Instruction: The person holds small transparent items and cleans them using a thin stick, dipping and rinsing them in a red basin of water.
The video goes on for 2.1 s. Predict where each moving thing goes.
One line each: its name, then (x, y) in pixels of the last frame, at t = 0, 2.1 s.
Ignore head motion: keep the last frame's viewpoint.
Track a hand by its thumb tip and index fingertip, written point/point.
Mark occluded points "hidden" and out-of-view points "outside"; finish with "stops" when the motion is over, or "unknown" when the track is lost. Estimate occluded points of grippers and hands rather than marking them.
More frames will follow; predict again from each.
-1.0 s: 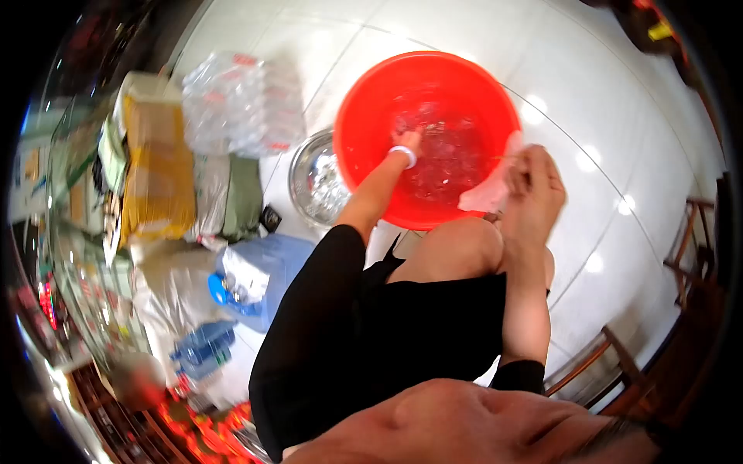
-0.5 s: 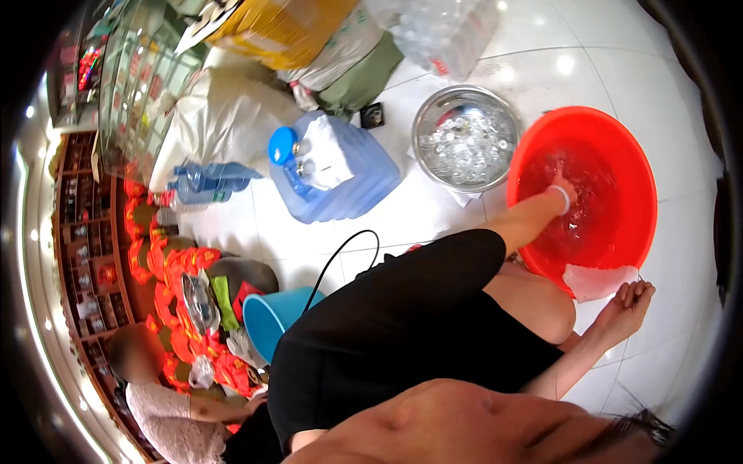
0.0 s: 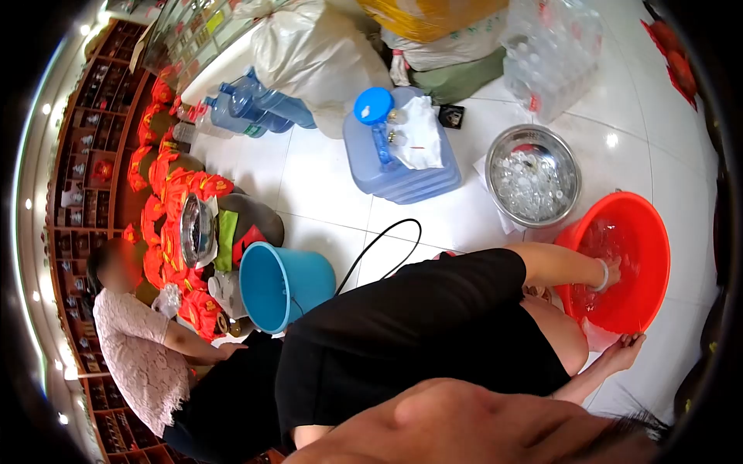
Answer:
left hand: (603, 290)/(615, 274) (593, 268)/(600, 265)
right hand: (645, 335)/(639, 333) (655, 357)/(653, 348)

